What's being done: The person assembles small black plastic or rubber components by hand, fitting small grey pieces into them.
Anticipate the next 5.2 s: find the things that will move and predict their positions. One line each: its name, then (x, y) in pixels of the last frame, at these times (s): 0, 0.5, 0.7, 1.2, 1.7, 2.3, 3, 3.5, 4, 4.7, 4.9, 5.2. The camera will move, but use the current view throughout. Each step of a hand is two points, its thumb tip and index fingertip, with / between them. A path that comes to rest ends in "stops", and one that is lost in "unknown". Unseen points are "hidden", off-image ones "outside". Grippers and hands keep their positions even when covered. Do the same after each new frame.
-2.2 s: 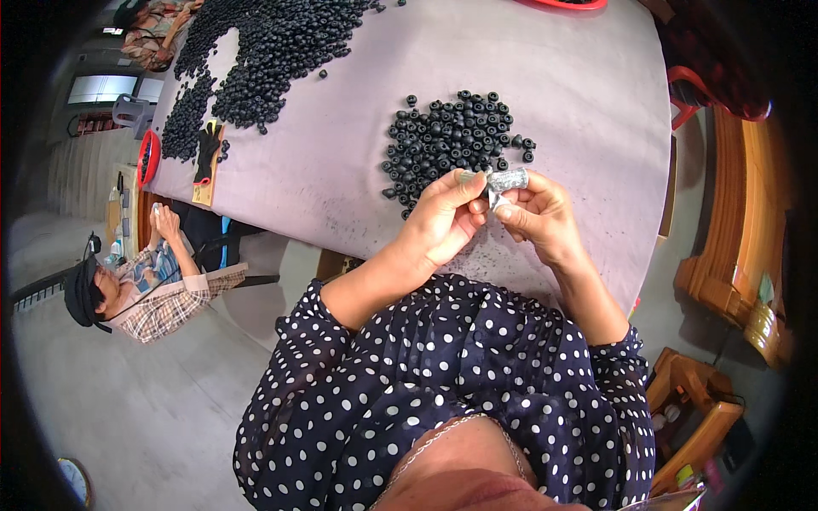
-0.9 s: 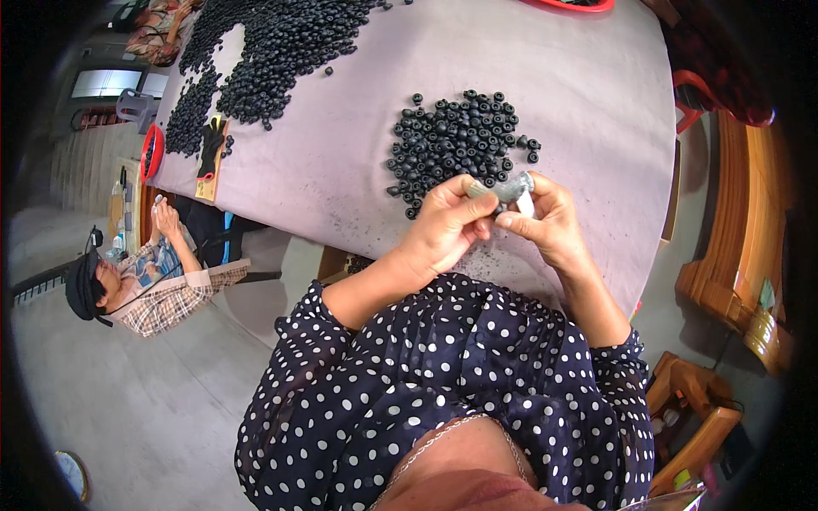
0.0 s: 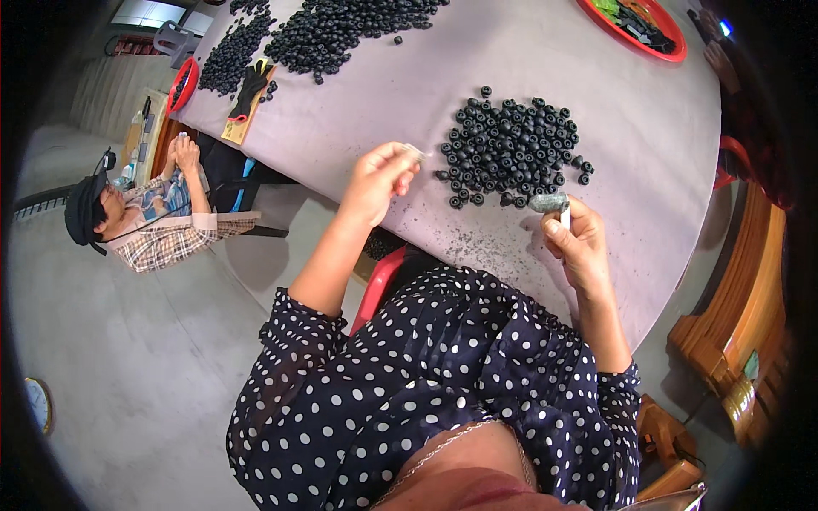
small silver trimming blade: (566, 217) (542, 214) (535, 221) (539, 217) (538, 221) (540, 226) (541, 229) (541, 231) stops
black plastic bead: hidden (461, 184) (513, 207) (524, 184) (526, 196) (529, 206) hidden hidden hidden hidden hidden hidden
left hand: (412, 161)/(419, 159) (456, 187)/(458, 184) (504, 202)/(507, 208) (512, 176)/(520, 182) (516, 187)/(520, 187) (522, 201)/(521, 191) (525, 202)/(524, 190) stops
right hand: (544, 226)/(538, 208) (540, 226)/(534, 199) (531, 226)/(528, 201) (536, 228)/(540, 196) (535, 232)/(539, 197) (540, 233)/(539, 207) (540, 241)/(541, 209) stops

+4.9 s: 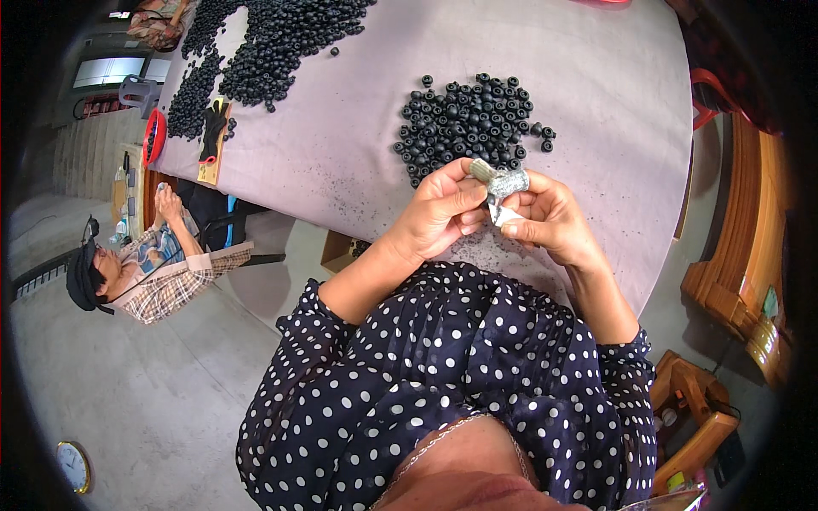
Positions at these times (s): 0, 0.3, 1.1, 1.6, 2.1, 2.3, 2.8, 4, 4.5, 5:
small silver trimming blade: (506, 216) (506, 216) (529, 203) (524, 196) (522, 199) (521, 199) (520, 198) (497, 203) stops
black plastic bead: hidden hidden hidden hidden hidden hidden (415, 167) (481, 182) (489, 181) (486, 192)
left hand: (481, 189)/(487, 173) (480, 191)/(486, 176) (456, 195)/(471, 184) (389, 141)/(392, 136) (406, 165)/(403, 157) (404, 166)/(402, 157) (409, 174)/(412, 158) (467, 173)/(480, 172) (476, 175)/(484, 170) (475, 181)/(480, 182)
right hand: (505, 228)/(501, 197) (505, 225)/(500, 199) (503, 222)/(500, 202) (504, 212)/(496, 194) (503, 212)/(493, 195) unknown

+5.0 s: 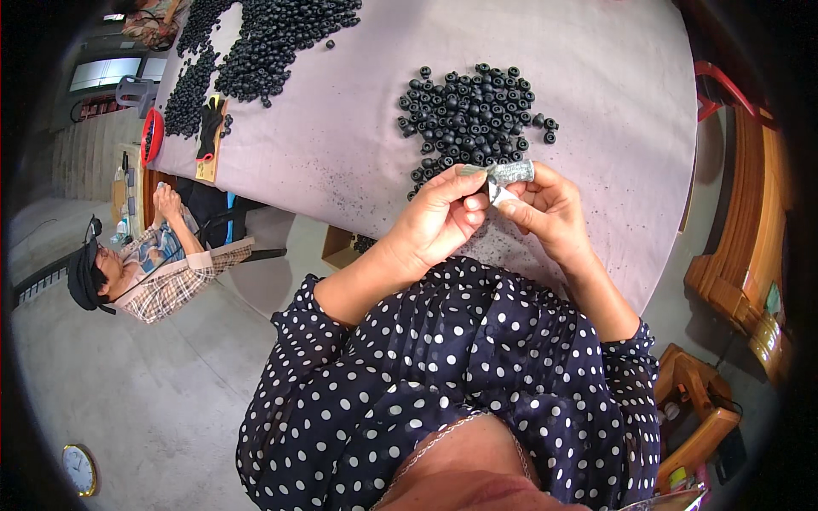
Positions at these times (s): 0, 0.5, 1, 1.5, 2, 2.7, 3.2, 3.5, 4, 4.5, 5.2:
small silver trimming blade: (502, 197) (500, 200) (501, 199) (504, 197) (511, 181) (507, 183) (498, 190) (487, 209) (491, 208) (493, 204) (488, 209)
black plastic bead: (487, 185) (486, 191) (486, 188) (490, 189) (299, 225) hidden hidden hidden hidden hidden hidden
black plastic bead: hidden hidden hidden hidden hidden hidden (425, 169) (467, 185) (476, 190) stops
left hand: (475, 174)/(480, 175) (476, 181)/(472, 183) (475, 175)/(475, 177) (474, 180)/(474, 181) (287, 216)/(301, 212) (375, 179)/(375, 167) (420, 178)/(416, 170) (453, 177)/(463, 176) (462, 182)/(464, 179) (465, 187)/(462, 186) (463, 185)/(461, 187)
right hand: (505, 206)/(500, 177) (506, 206)/(499, 182) (506, 208)/(498, 180) (505, 203)/(497, 183) (510, 189)/(504, 176) (507, 190)/(500, 181) (501, 199)/(495, 187) (490, 217)/(487, 186) stops

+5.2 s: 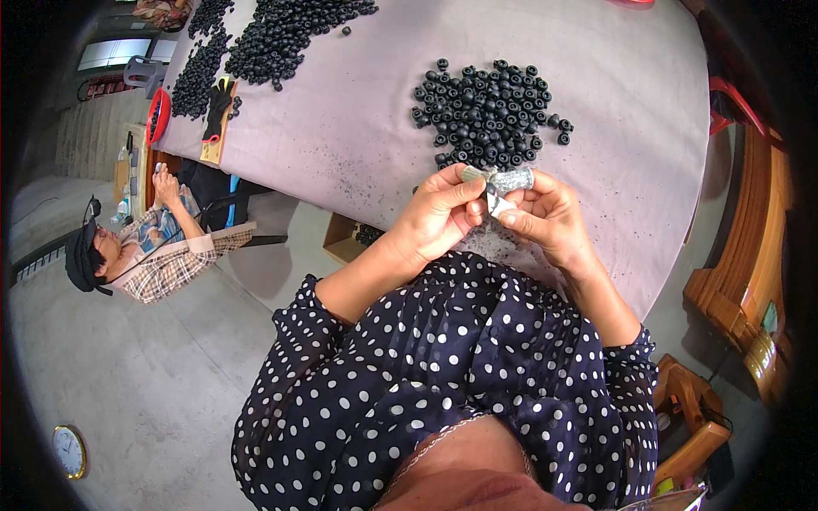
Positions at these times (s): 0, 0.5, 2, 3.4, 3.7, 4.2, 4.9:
black plastic bead: hidden hidden (475, 176) (484, 186) stops

